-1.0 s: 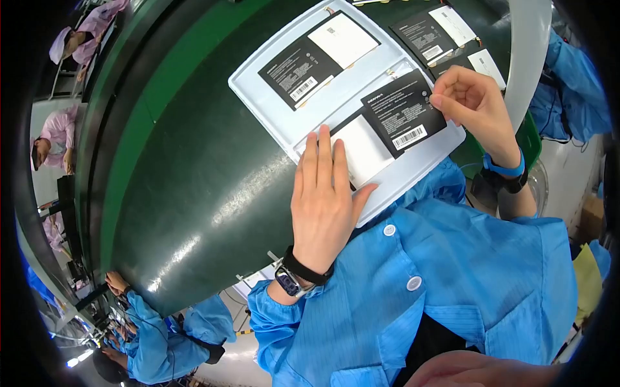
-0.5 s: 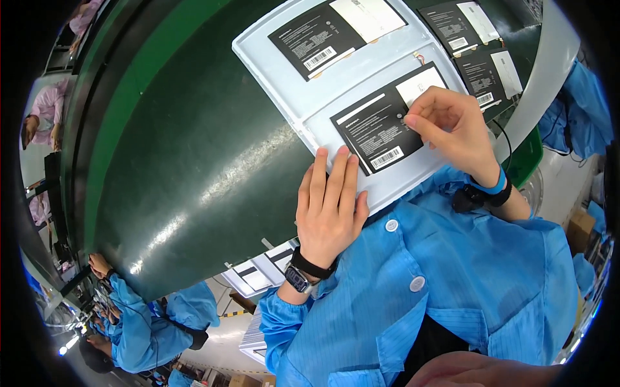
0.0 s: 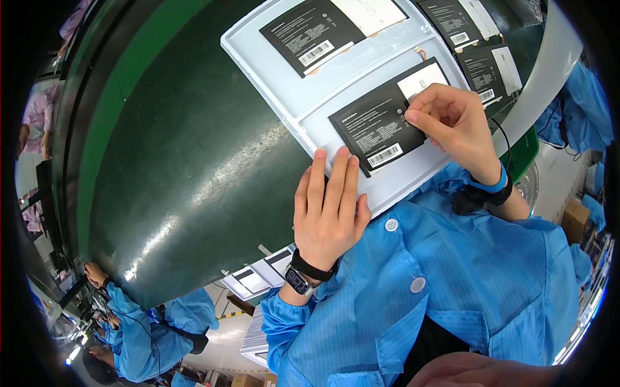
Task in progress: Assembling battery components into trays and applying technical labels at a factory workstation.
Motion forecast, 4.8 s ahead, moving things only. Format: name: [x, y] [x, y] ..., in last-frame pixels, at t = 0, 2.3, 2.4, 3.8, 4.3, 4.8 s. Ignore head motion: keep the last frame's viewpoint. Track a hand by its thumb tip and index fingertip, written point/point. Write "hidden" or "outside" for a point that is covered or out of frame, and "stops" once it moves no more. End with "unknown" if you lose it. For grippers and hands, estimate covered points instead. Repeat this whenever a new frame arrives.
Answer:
black printed label: [376, 127] [376, 127] [376, 127] [385, 115] [394, 123] [399, 155]
right hand: [408, 117]/[411, 115] [408, 119]/[410, 117] [407, 119]/[410, 117] [390, 169]/[383, 131] [394, 166]/[386, 98] [413, 193]/[397, 133]

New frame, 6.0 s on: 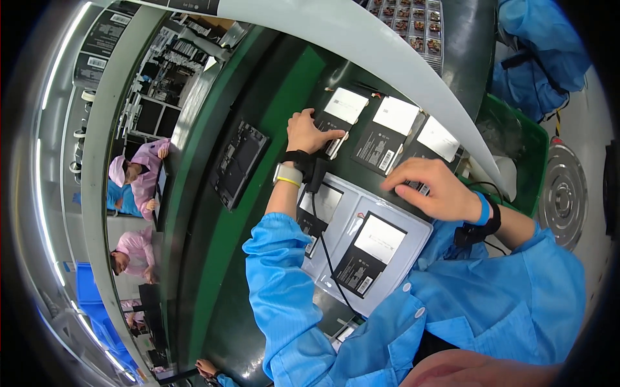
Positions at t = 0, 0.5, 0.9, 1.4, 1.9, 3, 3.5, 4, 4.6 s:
flat black and white battery: [338, 118] [338, 168] [342, 198] [315, 197] [293, 210] [275, 220] [290, 246] [228, 262] [267, 264]
tan adhesive backing strips: hidden hidden [363, 155] [348, 206] [340, 157] [324, 216] [343, 234] [497, 149] hidden
left hand: [340, 131]/[311, 107] [334, 172]/[316, 153] [361, 214]/[329, 166] [351, 204]/[292, 168] [312, 207]/[297, 167] [268, 213]/[267, 179] [249, 248]/[274, 195] [201, 263]/[221, 198] [295, 256]/[249, 217]
right hand: [400, 191]/[389, 186] [375, 137]/[370, 138] [368, 150]/[366, 154] [348, 193]/[347, 188] [359, 170]/[358, 168] [352, 214]/[351, 210] [374, 228]/[379, 224] [509, 142]/[514, 139] [277, 211]/[262, 196]

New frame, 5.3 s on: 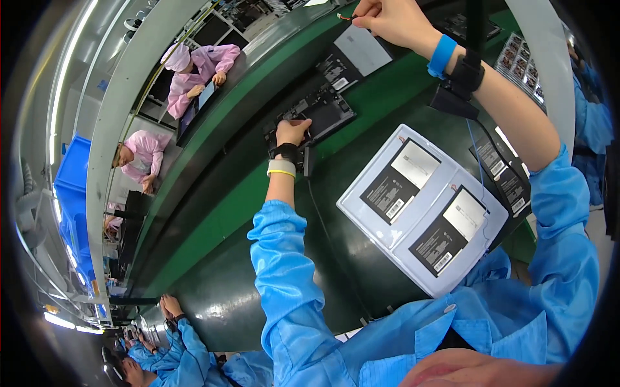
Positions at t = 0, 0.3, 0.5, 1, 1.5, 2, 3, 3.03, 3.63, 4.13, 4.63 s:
flat black and white battery: [353, 57] [325, 78] [308, 107] [300, 132] [300, 136] [299, 139] [295, 141] [293, 143] [288, 148] [286, 146] [278, 152]
open black tablet chassis: [314, 118] [315, 122] [311, 125] [305, 132] [304, 134] [297, 136] [293, 132] [292, 134] [286, 135] [283, 139] [279, 147]
left hand: [310, 119]/[306, 125] [309, 123]/[308, 127] [301, 129]/[298, 130] [286, 171]/[262, 129] [283, 175]/[270, 131] [278, 179]/[270, 137] [301, 163]/[283, 138] [301, 163]/[283, 138] [302, 162]/[282, 135] [295, 163]/[265, 144] [318, 144]/[314, 127]
right hand: [362, 24]/[363, 20] [336, 50]/[336, 44] [322, 80]/[321, 75] [317, 103]/[317, 98] [317, 107]/[318, 102] [333, 143]/[315, 107] [317, 154]/[296, 129] [316, 153]/[295, 128] [306, 160]/[289, 135] [314, 153]/[300, 128] [336, 226]/[334, 201]

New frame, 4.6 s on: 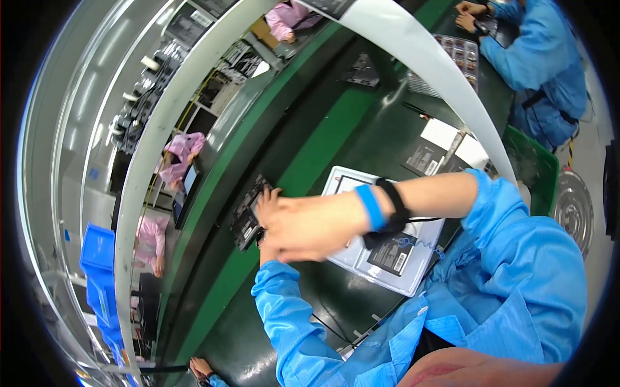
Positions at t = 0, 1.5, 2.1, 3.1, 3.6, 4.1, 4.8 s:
flat black and white battery: [252, 217] [242, 227] [242, 227] hidden hidden hidden hidden
flat black and white battery: [431, 147] [411, 172] [377, 194] [337, 191] [361, 191] [336, 194] [306, 205]
open black tablet chassis: [252, 213] [241, 226] [241, 226] [241, 226] [241, 226] hidden hidden
tan adhesive backing strips: hidden hidden [381, 146] [373, 159] [380, 198] [369, 193] [522, 157]
left hand: [284, 201]/[277, 188] [397, 187]/[393, 180] [370, 187]/[369, 169] [329, 178]/[322, 166] [362, 176]/[341, 159] [325, 185]/[318, 167] [267, 202]/[296, 169]
right hand: [286, 258]/[282, 242] [438, 148]/[432, 148] [400, 145]/[398, 149] [382, 158]/[381, 159] [385, 192]/[386, 191] [390, 212]/[392, 210] [530, 162]/[528, 158]

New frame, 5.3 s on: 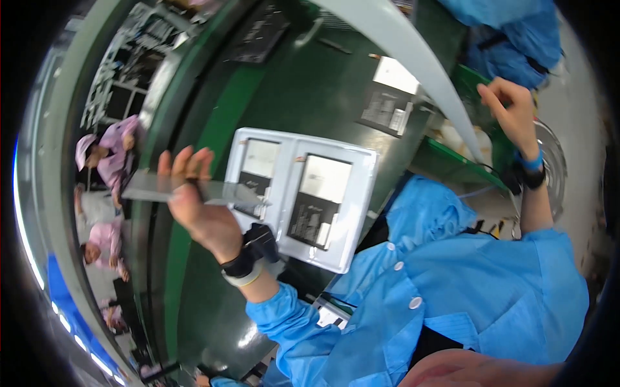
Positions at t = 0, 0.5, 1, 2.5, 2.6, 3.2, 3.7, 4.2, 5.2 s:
flat black and white battery: [194, 191] [270, 170] [339, 85] [201, 61] [200, 57] [213, 69] [215, 113] [216, 118] [217, 122]
open black tablet chassis: [260, 37] [260, 37] [260, 37] [213, 113] [213, 107] [220, 105] [208, 108] [209, 113] [208, 119]
left hand: [179, 185]/[169, 151] [288, 183]/[245, 125] [202, 119]/[202, 106] [201, 137]/[199, 142] [201, 131]/[199, 135] [225, 106]/[225, 107] [217, 145]/[188, 120] [220, 156]/[194, 130] [222, 151]/[197, 134]
right hand: [481, 91]/[486, 102] [289, 134]/[278, 117] [398, 70]/[397, 61] [227, 22]/[227, 21] [221, 17]/[221, 15] [219, 37]/[220, 36] [222, 80]/[221, 78] [221, 86]/[221, 82] [246, 111]/[219, 91]

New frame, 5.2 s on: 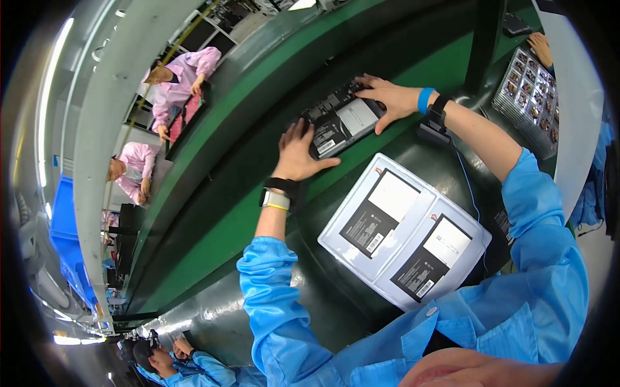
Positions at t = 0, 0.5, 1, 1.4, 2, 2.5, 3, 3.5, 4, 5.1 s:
flat black and white battery: [343, 127] [332, 131] [331, 132] [331, 136] [327, 136] [315, 143] [302, 164] stops
flat black and white battery: [380, 213] [380, 213] [380, 213] [380, 213] [380, 213] [380, 213] [380, 213] [393, 205] [385, 207] [481, 138]
open black tablet chassis: [338, 120] [328, 120] [326, 122] [327, 127] [323, 128] [311, 138] [300, 160] stops
left hand: [334, 159]/[308, 124] [340, 149]/[320, 123] [336, 152]/[312, 125] [327, 162]/[305, 136] [323, 160]/[297, 135] [294, 183]/[271, 175] [334, 211]/[312, 190] [381, 203]/[361, 176] [374, 214]/[350, 192] [344, 218]/[319, 190]
right hand: [378, 132]/[354, 91] [356, 149]/[335, 115] [355, 146]/[333, 116] [367, 145]/[344, 115] [357, 135]/[336, 117] [348, 126]/[346, 100] [346, 140]/[335, 114] [423, 184]/[419, 160] [425, 254]/[427, 231] [449, 255]/[439, 207]

